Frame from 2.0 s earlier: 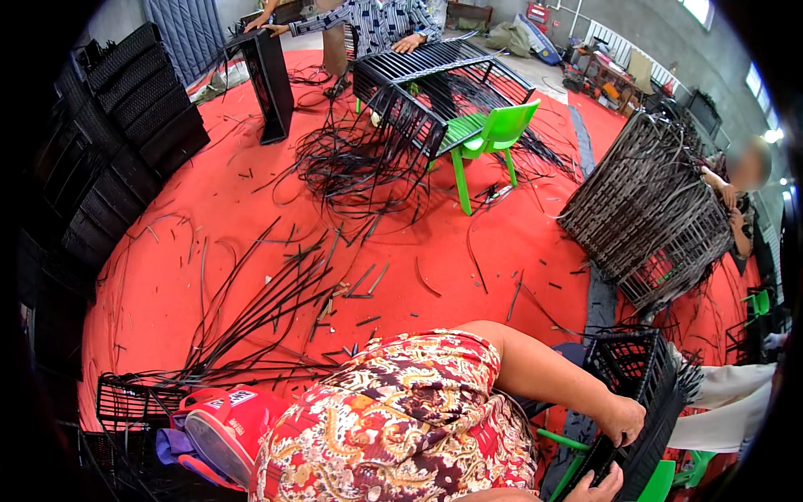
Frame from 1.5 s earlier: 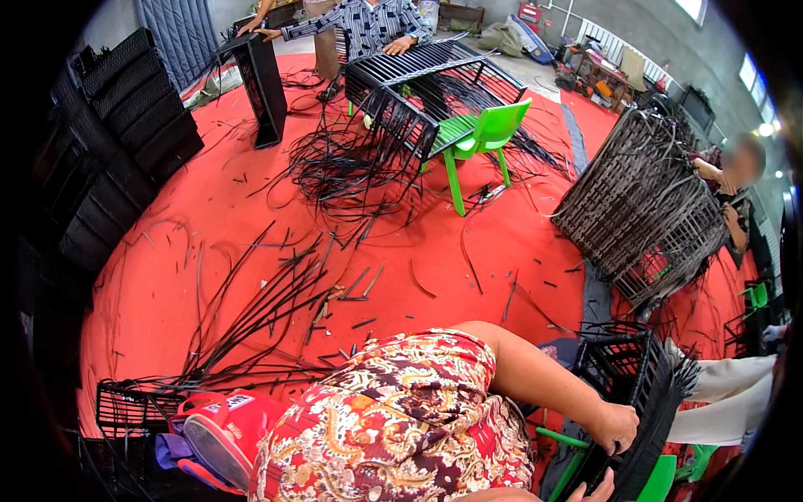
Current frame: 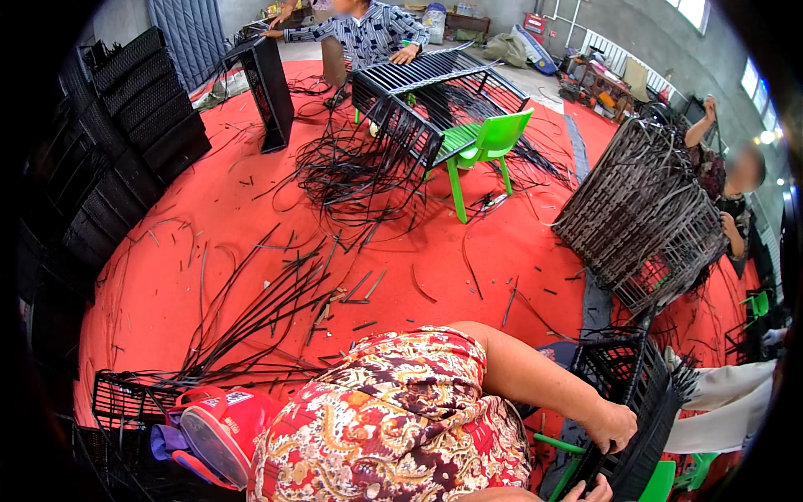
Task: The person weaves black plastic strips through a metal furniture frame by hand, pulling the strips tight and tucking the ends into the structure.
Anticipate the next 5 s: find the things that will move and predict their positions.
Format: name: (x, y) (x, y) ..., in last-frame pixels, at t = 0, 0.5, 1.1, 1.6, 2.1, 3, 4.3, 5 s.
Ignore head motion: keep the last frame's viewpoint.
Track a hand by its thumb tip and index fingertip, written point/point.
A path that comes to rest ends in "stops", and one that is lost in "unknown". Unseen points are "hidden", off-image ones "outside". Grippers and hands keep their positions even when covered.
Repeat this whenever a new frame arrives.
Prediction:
black plastic weaving strip: (600, 463) (599, 463) (600, 462) (602, 463) (598, 463) (599, 412) (617, 448) (616, 444)
left hand: (596, 456)/(604, 456) (596, 455)/(605, 454) (600, 452)/(608, 452) (600, 454)/(607, 453) (596, 455)/(603, 453) (599, 391)/(611, 395) (605, 445)/(610, 447) (604, 442)/(608, 444)

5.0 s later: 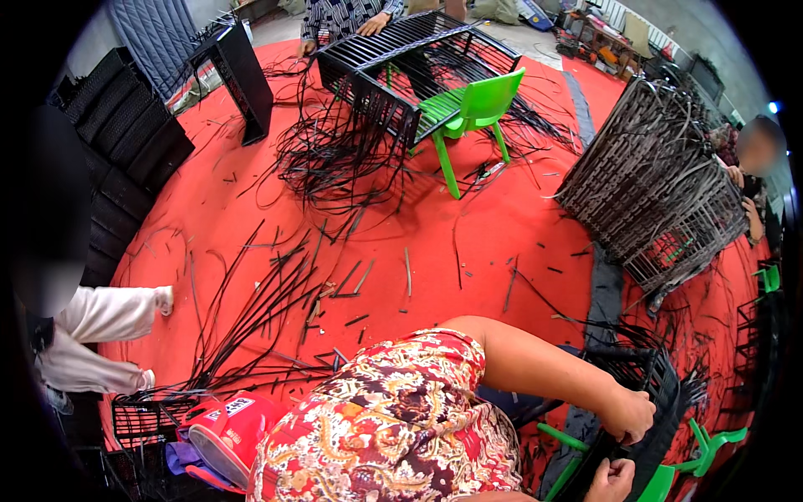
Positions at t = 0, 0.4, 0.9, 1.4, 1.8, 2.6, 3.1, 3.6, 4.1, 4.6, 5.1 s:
black plastic weaving strip: (621, 452) (624, 438) (627, 434) (629, 429) (640, 417) (642, 409) (642, 405) (642, 397) (645, 394) (646, 398) (639, 383)
left hand: (611, 445)/(615, 447) (617, 428)/(628, 420) (621, 422)/(632, 414) (628, 410)/(636, 407) (631, 410)/(638, 407) (632, 406)/(643, 395) (631, 400)/(640, 392) (641, 378)/(645, 384) (643, 378)/(649, 377) (638, 380)/(648, 380) (649, 343)/(659, 344)
right hand: (604, 458)/(612, 466) (606, 457)/(613, 464) (610, 451)/(616, 459) (609, 453)/(614, 461) (629, 431)/(636, 438) (629, 422)/(635, 431) (629, 418)/(635, 427) (632, 416)/(637, 424) (634, 415)/(640, 422) (628, 417)/(634, 425) (618, 420)/(624, 427)

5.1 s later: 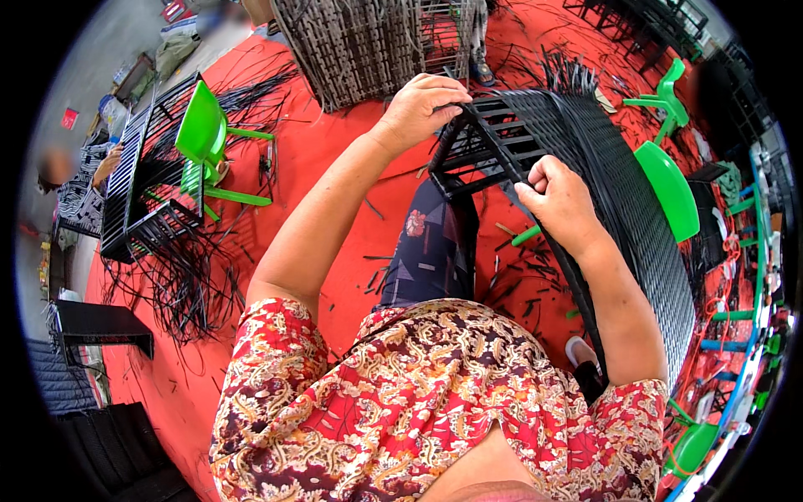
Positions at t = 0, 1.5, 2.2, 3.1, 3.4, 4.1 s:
black plastic weaving strip: (494, 146) (552, 243) (602, 370) (590, 358) (589, 357) (515, 210)
left hand: (458, 113)/(468, 102) (421, 73)/(419, 76) (578, 357)/(608, 357) (575, 349)/(601, 356) (563, 315)/(588, 316) (406, 60)/(417, 52)
right hand: (520, 189)/(537, 184) (704, 280)/(703, 270) (591, 390)/(616, 387) (587, 373)/(601, 370) (597, 411)/(614, 407) (575, 361)/(619, 332)

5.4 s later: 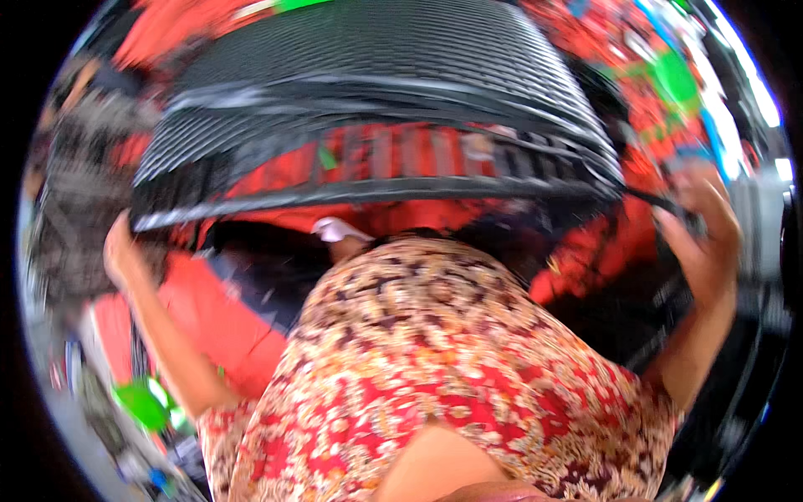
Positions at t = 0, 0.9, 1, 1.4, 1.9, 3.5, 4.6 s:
black plastic weaving strip: (414, 190) (661, 202) (663, 187) (673, 207) (347, 187) (432, 187) (367, 169)
left hand: (131, 222)/(128, 212) (126, 210)/(128, 187) (122, 220)/(122, 198) (123, 210)/(123, 187) (130, 192)/(135, 183) (94, 266)/(92, 267) (143, 191)/(154, 190)
right hand: (668, 215)/(683, 201) (717, 197)/(715, 175) (706, 197)/(705, 179) (706, 233)/(711, 217) (724, 208)/(711, 170) (605, 177)/(609, 162) (641, 190)/(649, 179)

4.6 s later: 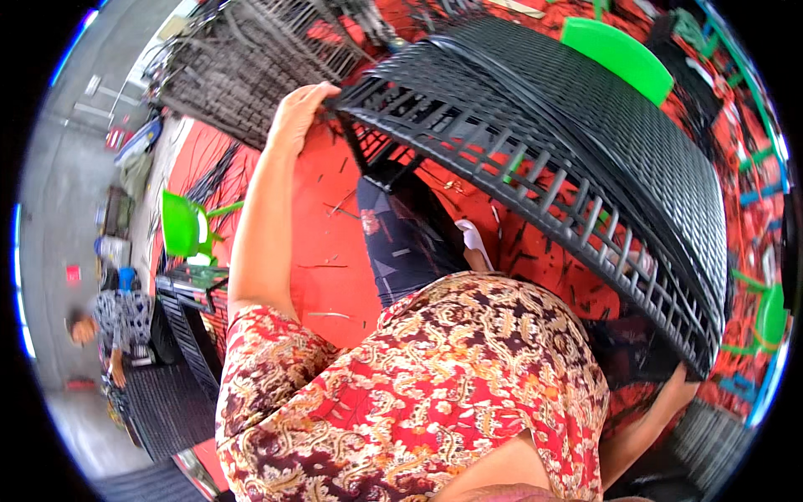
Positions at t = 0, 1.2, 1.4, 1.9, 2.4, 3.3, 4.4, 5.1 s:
black plastic weaving strip: hidden (558, 189) (617, 192) (604, 185) (615, 200) (608, 203) (609, 198) (609, 196)
left hand: (327, 86)/(334, 93) (509, 171)/(490, 173) (606, 170)/(583, 165) (602, 179)/(592, 161) (614, 204)/(605, 191) (594, 209)/(587, 198) (601, 205)/(597, 193) (603, 204)/(598, 192)
right hand: (688, 357)/(699, 352) (567, 218)/(582, 175) (616, 211)/(622, 187) (601, 207)/(614, 194) (607, 212)/(618, 208) (606, 217)/(615, 205) (608, 212)/(614, 201) (607, 210)/(614, 199)

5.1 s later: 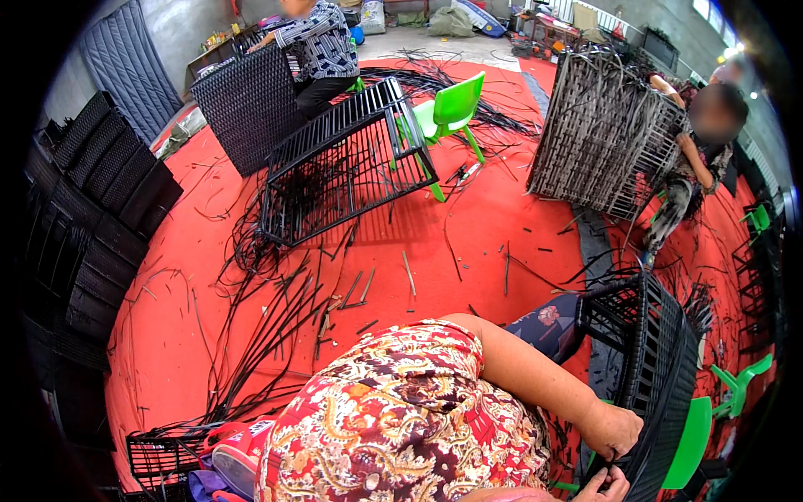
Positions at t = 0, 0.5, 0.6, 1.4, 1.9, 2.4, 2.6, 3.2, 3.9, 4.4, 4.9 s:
black plastic weaving strip: (610, 464) (610, 464) (611, 464) (601, 475) (587, 498) (589, 491) (588, 491) outside outside outside outside
left hand: (600, 464)/(606, 457) (601, 462)/(607, 454) (601, 462)/(607, 455) (605, 435)/(613, 434) (598, 470)/(613, 477) (587, 479)/(601, 479) (590, 472)/(601, 478) outside outside outside outside
right hand: (604, 467)/(613, 467) (605, 467)/(613, 467) (606, 466)/(614, 466) outside outside (575, 495)/outside (569, 500)/outside outside outside outside outside

